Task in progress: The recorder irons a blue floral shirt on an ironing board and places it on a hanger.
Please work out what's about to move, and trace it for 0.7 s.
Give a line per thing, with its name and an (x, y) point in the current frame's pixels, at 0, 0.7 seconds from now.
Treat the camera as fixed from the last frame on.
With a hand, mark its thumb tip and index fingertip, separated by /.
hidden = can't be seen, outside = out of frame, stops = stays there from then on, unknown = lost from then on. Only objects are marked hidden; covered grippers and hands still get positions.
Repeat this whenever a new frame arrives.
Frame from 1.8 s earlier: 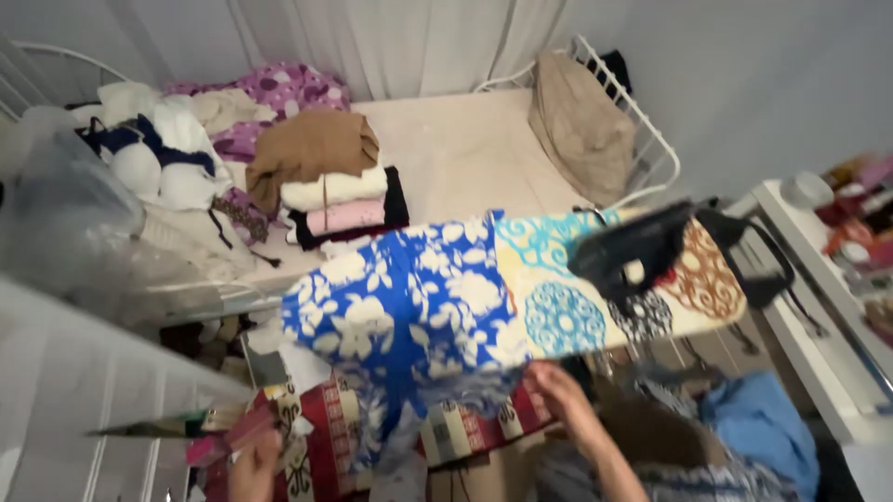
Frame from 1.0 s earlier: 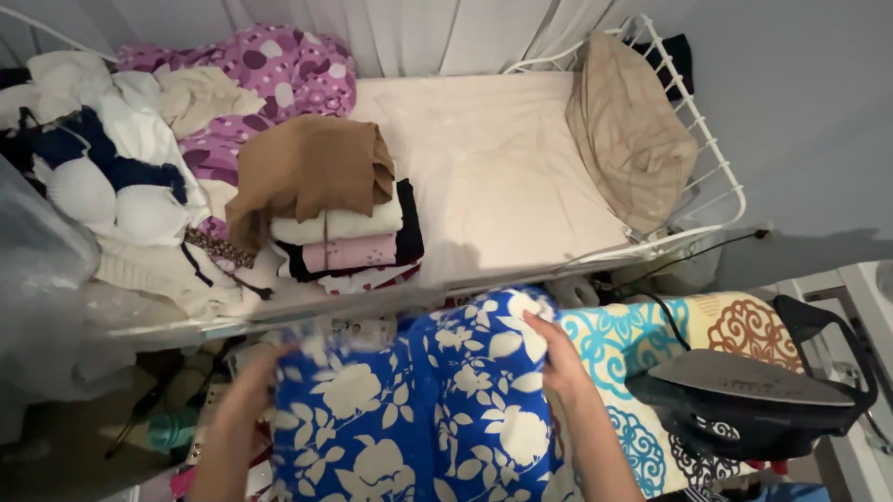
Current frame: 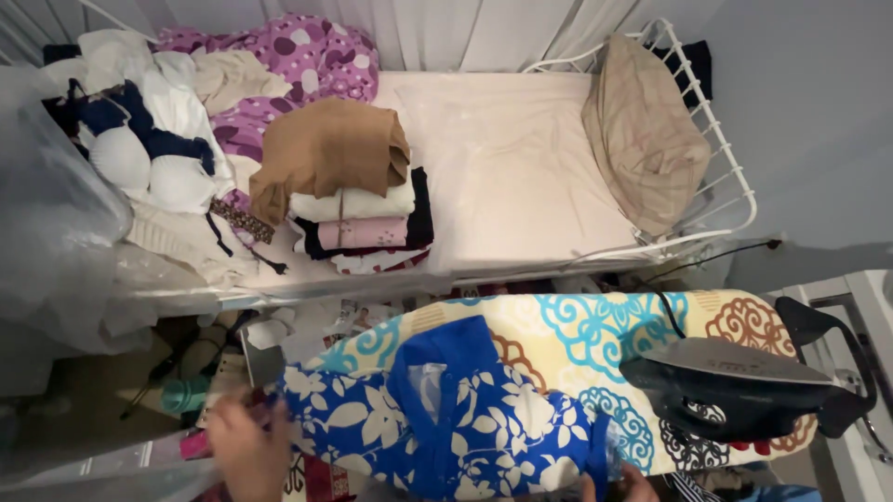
left hand: (292, 404)/(255, 389) (419, 374)/(400, 378)

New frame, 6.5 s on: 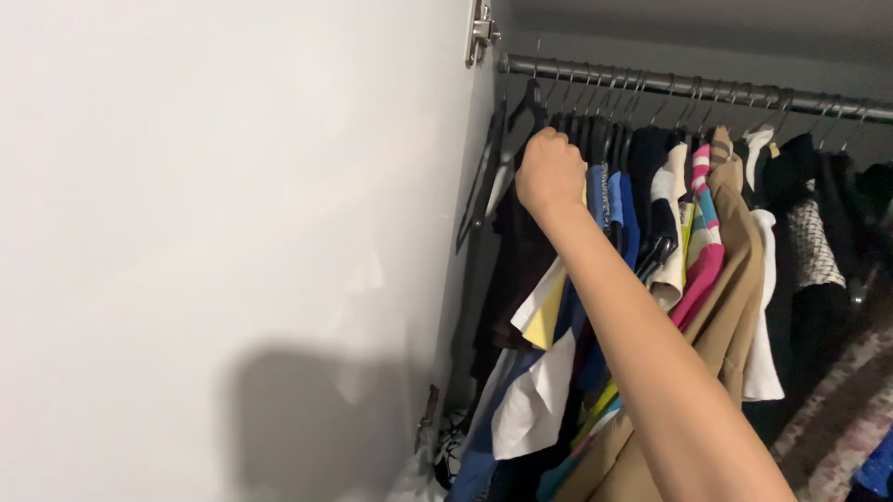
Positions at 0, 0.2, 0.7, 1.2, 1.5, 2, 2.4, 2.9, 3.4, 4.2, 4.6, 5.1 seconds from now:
black plastic hanger: (530, 105) (517, 95) outside outside outside outside hidden outside outside hidden hidden hidden
right hand: (536, 165)/(548, 147) (535, 183)/(544, 164) outside outside outside unknown

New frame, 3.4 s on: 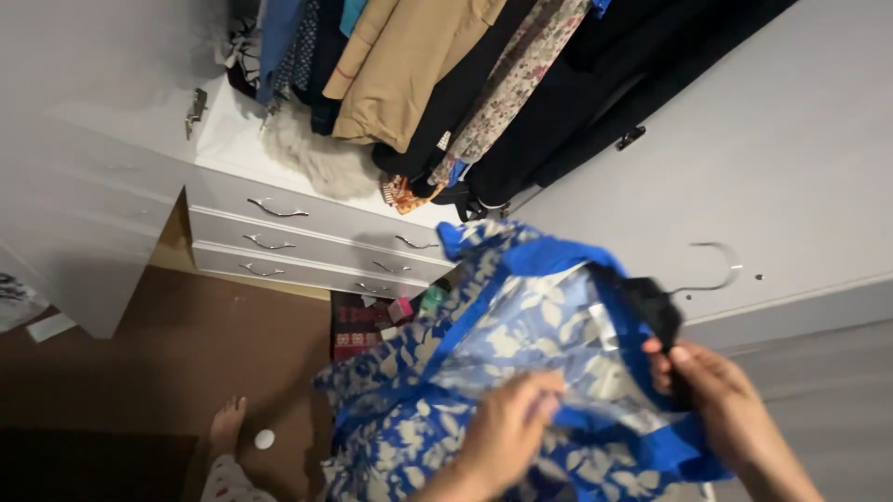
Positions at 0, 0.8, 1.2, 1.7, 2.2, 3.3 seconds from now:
blue floral shirt: (467, 390) (565, 333) (587, 312) (612, 327) (627, 362) (596, 365)
black plastic hanger: (646, 308) (814, 204) (850, 236) (870, 224) (854, 218) (819, 119)
left hand: (550, 395)/(553, 385) (524, 111)/(494, 137) outside/(561, 25) (602, 67)/(570, 70) (690, 160)/(657, 128) (636, 323)/(651, 298)
right hand: (676, 358)/(649, 361) (837, 240)/(810, 252) (849, 270)/(830, 296) (881, 261)/(860, 289) (869, 256)/(854, 268) (812, 139)/(784, 160)

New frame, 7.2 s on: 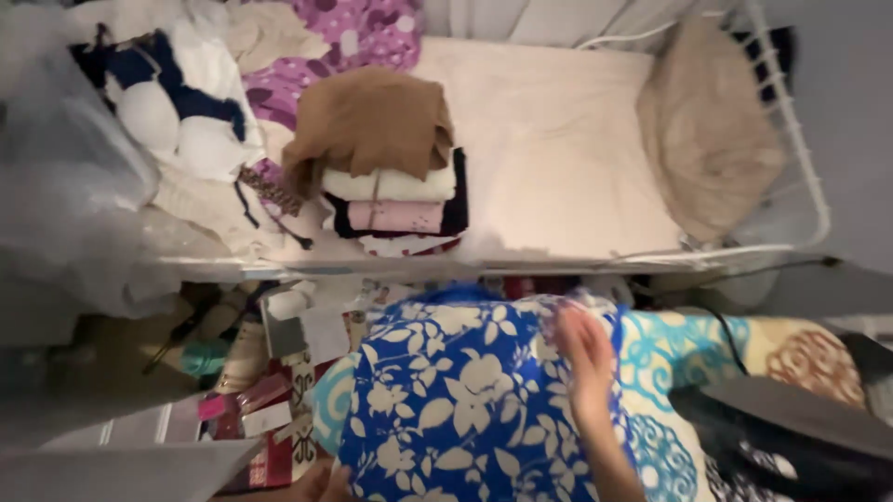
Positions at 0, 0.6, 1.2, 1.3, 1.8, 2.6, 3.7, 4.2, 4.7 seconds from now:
black clothes iron: (788, 439) (788, 439) (788, 439) (788, 439) (690, 368) (527, 371) (463, 416) (390, 399) (537, 422)
left hand: (344, 464)/(345, 456) (339, 436)/(342, 435) (339, 427)/(325, 424) (342, 415)/(319, 409) (346, 330)/(320, 341) (324, 321)/(326, 335) (301, 413)/(308, 394) (321, 449)/(335, 442) (316, 446)/(329, 441)
right hand: (570, 330)/(561, 324) (633, 479)/(626, 484) (674, 484)/(695, 488) (708, 469)/(741, 479) (718, 403)/(731, 390) (533, 363)/(546, 382) (451, 422)/(472, 431) (363, 400)/(384, 411) (557, 459)/(582, 457)

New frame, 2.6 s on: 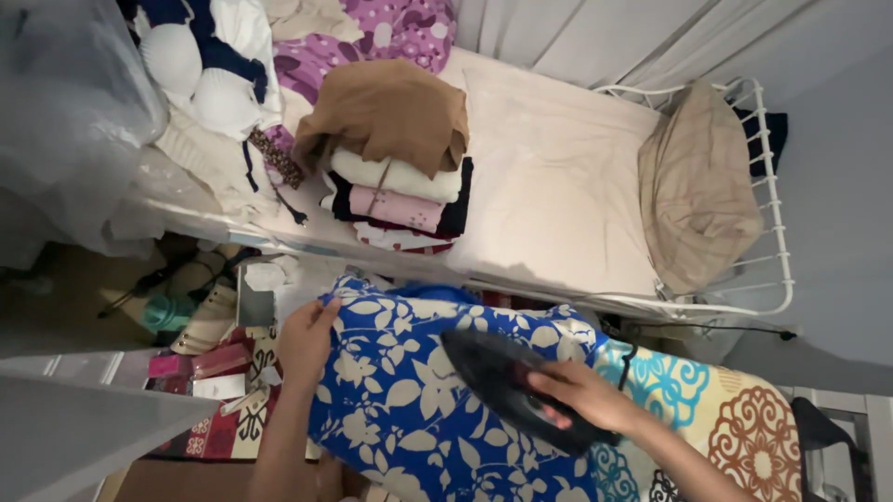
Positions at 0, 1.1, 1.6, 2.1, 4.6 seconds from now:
black clothes iron: (523, 390) (440, 434) (360, 418) (517, 461) (755, 469)
left hand: (335, 301)/(331, 316) (293, 386)/(301, 370) (301, 427)/(315, 424) (295, 425)/(307, 423) unknown
right hand: (531, 383)/(539, 405) (445, 423)/(463, 437) (366, 383)/(382, 399) (538, 482)/(561, 485) outside

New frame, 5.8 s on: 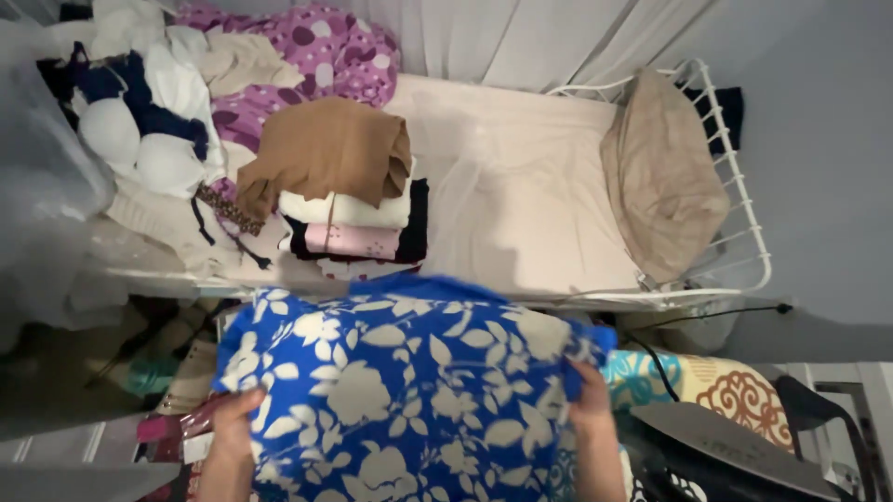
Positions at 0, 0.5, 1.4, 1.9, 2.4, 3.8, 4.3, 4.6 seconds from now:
blue floral shirt: (412, 397) (407, 436) (404, 410) (397, 419) stops
black clothes iron: (726, 457) (726, 457) (726, 457) (733, 481) (506, 468) (384, 456) (558, 501) (557, 427)
left hand: (261, 395)/(278, 365) (233, 441)/(237, 431) (228, 495)/(227, 489) outside outside (197, 394)/(209, 385) unknown
right hand: (569, 360)/(559, 352) (586, 423)/(585, 421) outside (706, 500)/(738, 493) (531, 473)/(543, 453) (391, 472)/(416, 485) (582, 478)/outside (569, 401)/(568, 429)

